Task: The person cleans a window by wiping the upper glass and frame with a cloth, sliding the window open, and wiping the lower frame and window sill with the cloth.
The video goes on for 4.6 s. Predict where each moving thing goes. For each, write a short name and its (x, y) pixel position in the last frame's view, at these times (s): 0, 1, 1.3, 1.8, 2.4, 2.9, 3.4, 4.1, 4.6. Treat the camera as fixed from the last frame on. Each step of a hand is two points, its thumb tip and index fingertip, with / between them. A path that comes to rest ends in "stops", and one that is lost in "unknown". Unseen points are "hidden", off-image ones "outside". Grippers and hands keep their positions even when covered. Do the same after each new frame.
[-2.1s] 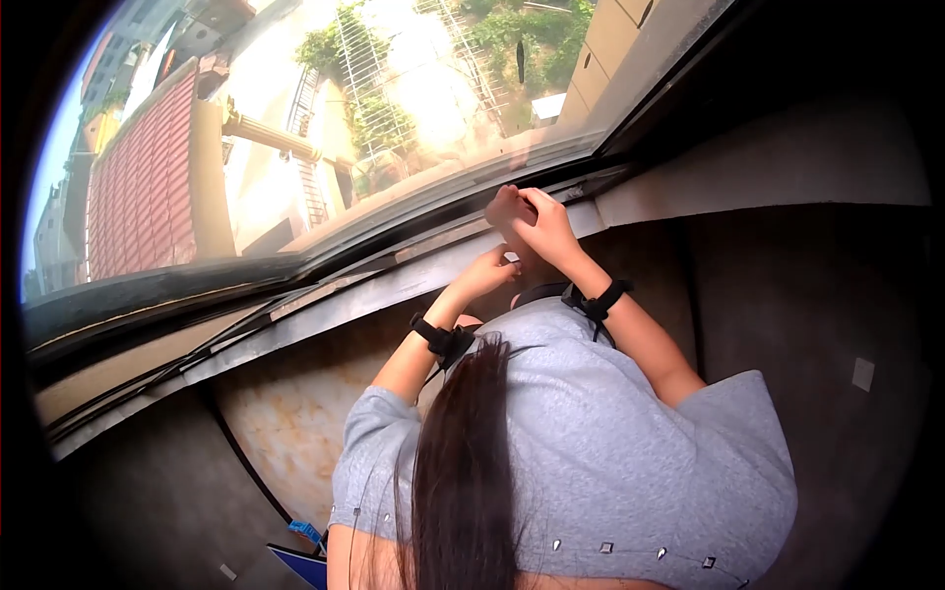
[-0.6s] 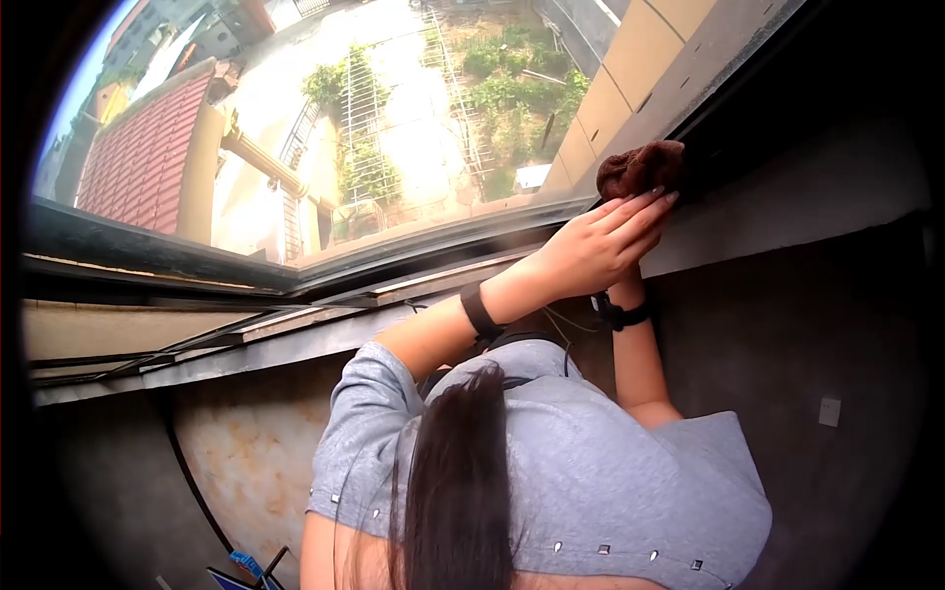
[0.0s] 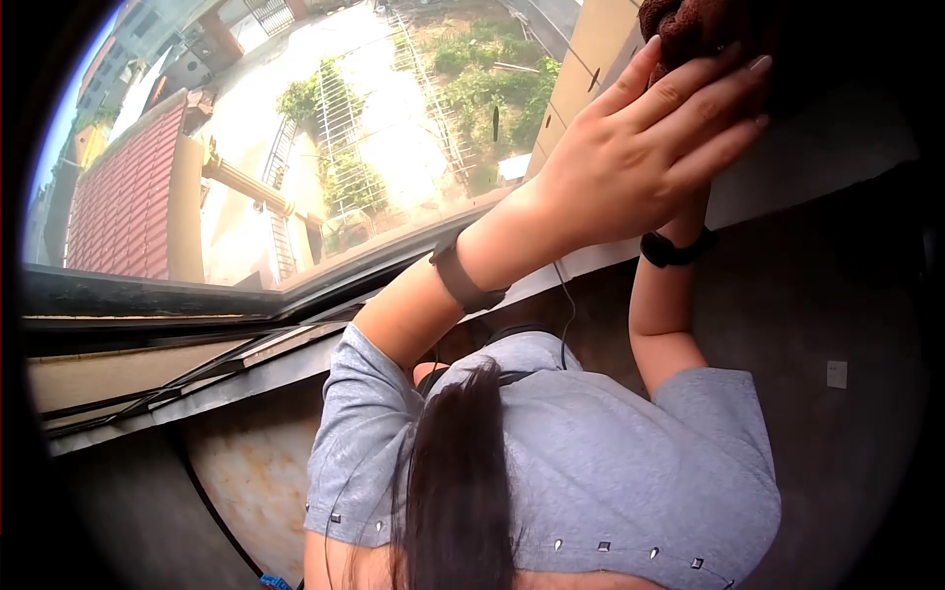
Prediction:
brown cleaning cloth: (694, 29) (595, 210) (589, 204) (521, 263) (464, 280) (443, 307) (438, 311) (405, 312) (373, 321)
left hand: (701, 163)/(749, 127) (586, 292)/(625, 262) (552, 282)/(585, 262) (484, 285)/(491, 265) (420, 269)/(443, 273) (405, 290)/(414, 284) (393, 308)/(403, 293) (305, 327)/(298, 298) (352, 306)/(356, 305)
right hand: (683, 89)/(729, 53) (605, 235)/(616, 213) (588, 210)/(604, 195) (571, 245)/(529, 224) (517, 262)/(496, 268) (491, 290)/(501, 265) (498, 277)/(502, 276) (540, 288)/(549, 295) (425, 329)/(406, 307)

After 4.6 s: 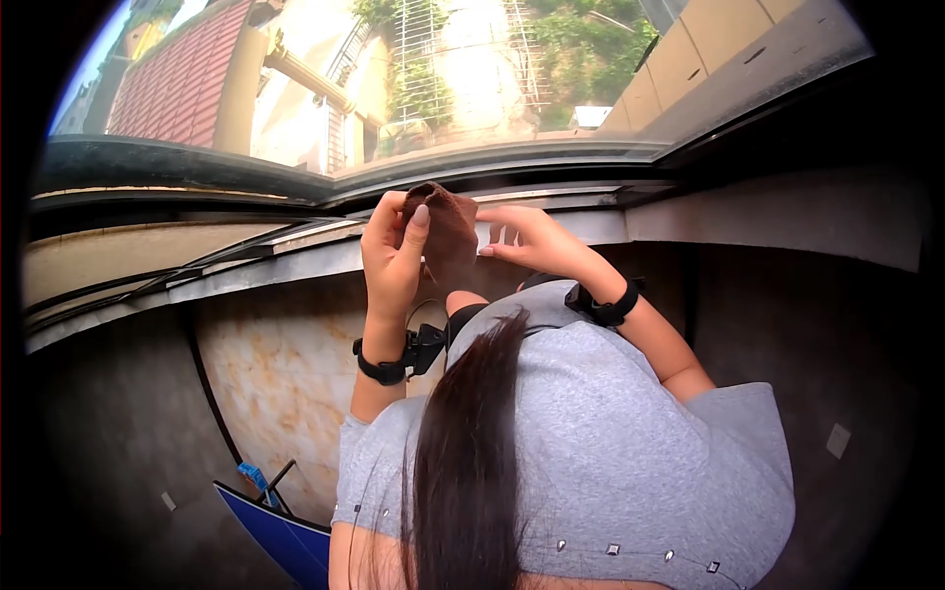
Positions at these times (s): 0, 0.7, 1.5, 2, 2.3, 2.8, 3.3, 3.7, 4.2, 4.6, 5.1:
brown cleaning cloth: (446, 230) (419, 235) (491, 221) (499, 224) (552, 185) (495, 181) (452, 234) (491, 207) (374, 219) (378, 218) (359, 220)
left hand: (428, 209)/(430, 209) (407, 201)/(416, 206) (426, 214)/(417, 197) (468, 243)/(475, 212) (541, 208)/(555, 185) (470, 207)/(479, 187) (442, 245)/(435, 216) (464, 197)/(467, 173) (341, 224)/(329, 220) (325, 207)/(316, 229) (296, 221)/(288, 231)
right hand: (489, 252)/(474, 224) (508, 250)/(488, 239) (514, 197)/(494, 196) (544, 227)/(549, 196) (565, 225)/(568, 195) (488, 225)/(488, 189) (476, 242)/(464, 209) (503, 195)/(498, 201) (386, 212)/(398, 221) (375, 208)/(388, 216) (347, 193)/(359, 199)

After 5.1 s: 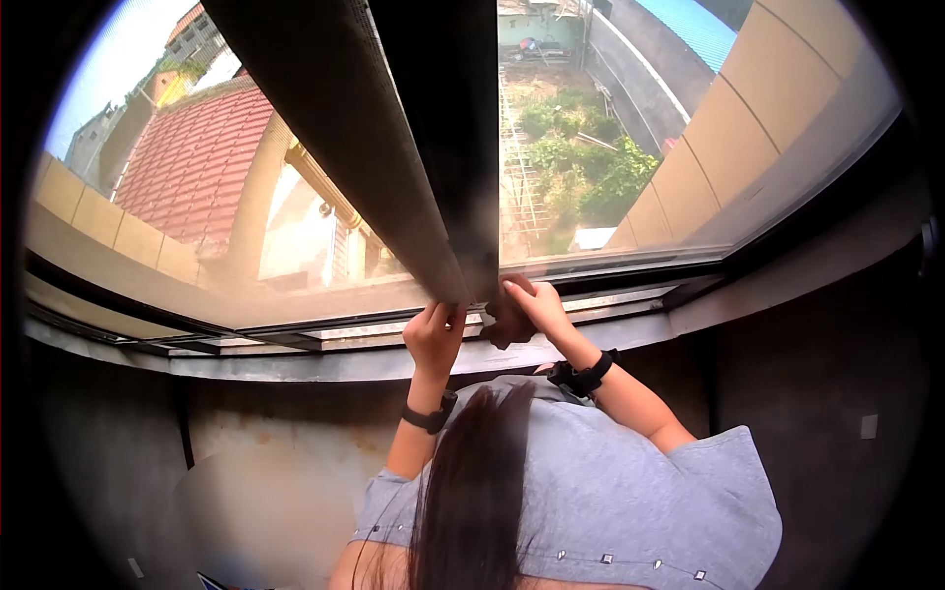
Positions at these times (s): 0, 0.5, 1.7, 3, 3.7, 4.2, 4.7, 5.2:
brown cleaning cloth: (509, 313) (526, 307) (524, 305) (533, 315) (513, 310) (567, 341) (547, 311) (584, 308)
left hand: (464, 302)/(454, 311) (477, 315)/(467, 331) (475, 325)/(466, 342) (476, 322)/(469, 336) (475, 321)/(467, 333) (451, 330)/(453, 346) (462, 333)/(462, 344) (474, 338)/(475, 336)
right hand: (507, 286)/(506, 294) (545, 278)/(537, 290) (542, 276)/(521, 281) (533, 289)/(532, 302) (509, 286)/(518, 288) (552, 322)/(556, 329) (579, 285)/(570, 292) (591, 284)/(584, 297)

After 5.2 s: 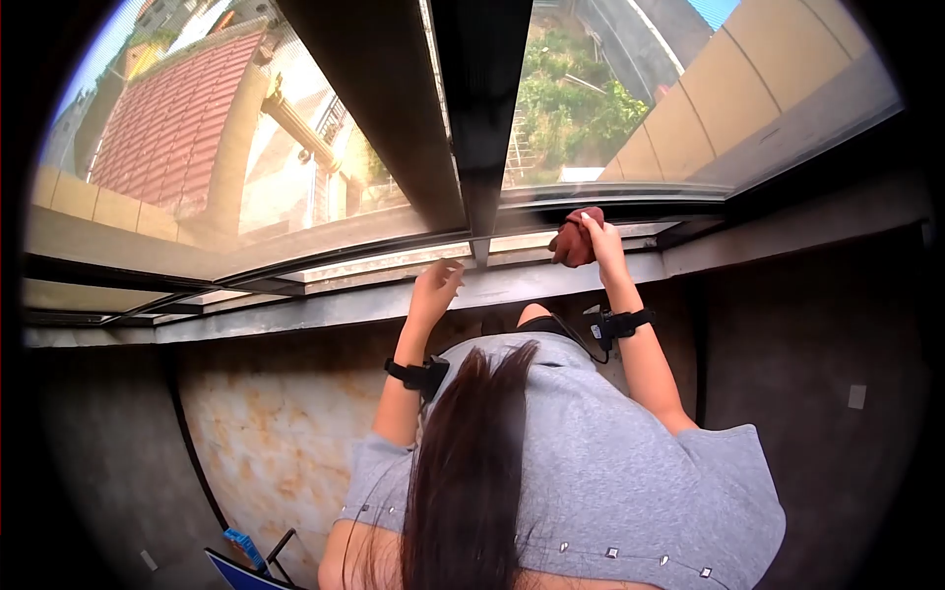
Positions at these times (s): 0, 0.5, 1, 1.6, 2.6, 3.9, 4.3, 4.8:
brown cleaning cloth: (576, 239) (548, 243) (609, 238) (639, 233) (663, 241) (661, 237) (776, 203) (817, 189)
left hand: (459, 270)/(459, 269) (535, 265)/(535, 237) (524, 270)/(525, 247) (632, 252)/(631, 244) (651, 266)/(649, 246) (649, 264)/(644, 249) (730, 242)/(741, 211) (781, 212)/(792, 170)
right hand: (583, 214)/(575, 228) (565, 218)/(560, 232) (621, 217)/(610, 229) (651, 222)/(644, 228) (678, 232)/(677, 235) (671, 232)/(669, 242) (790, 213)/(782, 214) (828, 224)/(829, 214)

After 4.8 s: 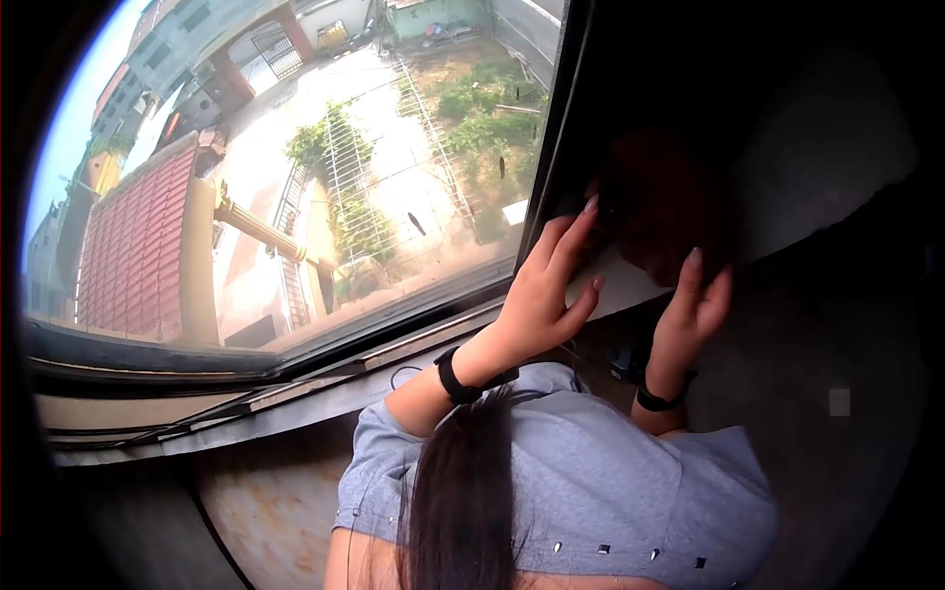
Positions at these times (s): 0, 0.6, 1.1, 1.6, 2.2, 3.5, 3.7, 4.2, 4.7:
brown cleaning cloth: (661, 204) (677, 166) (626, 224) (661, 126) (651, 159) (738, 38) (666, 103) (598, 220) (601, 231)
left hand: (592, 277)/(585, 201) (663, 204)/(654, 117) (618, 274)/(596, 200) (658, 203)/(642, 121) (653, 230)/(635, 152) (755, 94)/outside (676, 186)/(650, 98) (610, 265)/(591, 219) (598, 285)/(595, 228)
right hand: (699, 265)/(707, 237) (676, 217)/(680, 190) (640, 244)/(658, 217) (684, 167)/(687, 133) (675, 194)/(664, 169) (785, 55)/(761, 12) (697, 155)/(691, 109) (613, 244)/(612, 220) (613, 255)/(604, 243)

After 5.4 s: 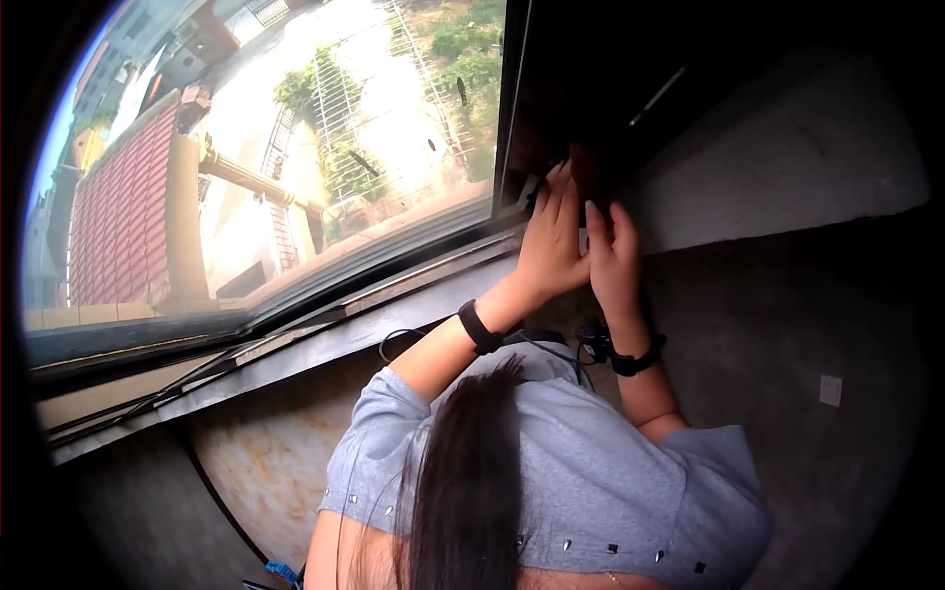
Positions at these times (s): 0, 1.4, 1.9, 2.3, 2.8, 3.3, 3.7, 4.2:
brown cleaning cloth: (583, 177) (555, 215) (549, 255) (543, 260) (549, 197) (597, 177) (597, 176) (555, 246)
left hand: (596, 228)/(579, 169) (557, 243)/(543, 195) (543, 320)/(552, 287) (540, 298)/(533, 272) (568, 219)/(554, 204) (608, 241)/(598, 192) (620, 222)/(613, 203) (562, 294)/(563, 251)
right hand: (589, 208)/(589, 219) (559, 218)/(561, 228) (549, 299)/(553, 310) (549, 273)/(554, 284) (557, 208)/(560, 215) (622, 226)/(606, 221) (609, 218)/(609, 227) (578, 260)/(583, 269)

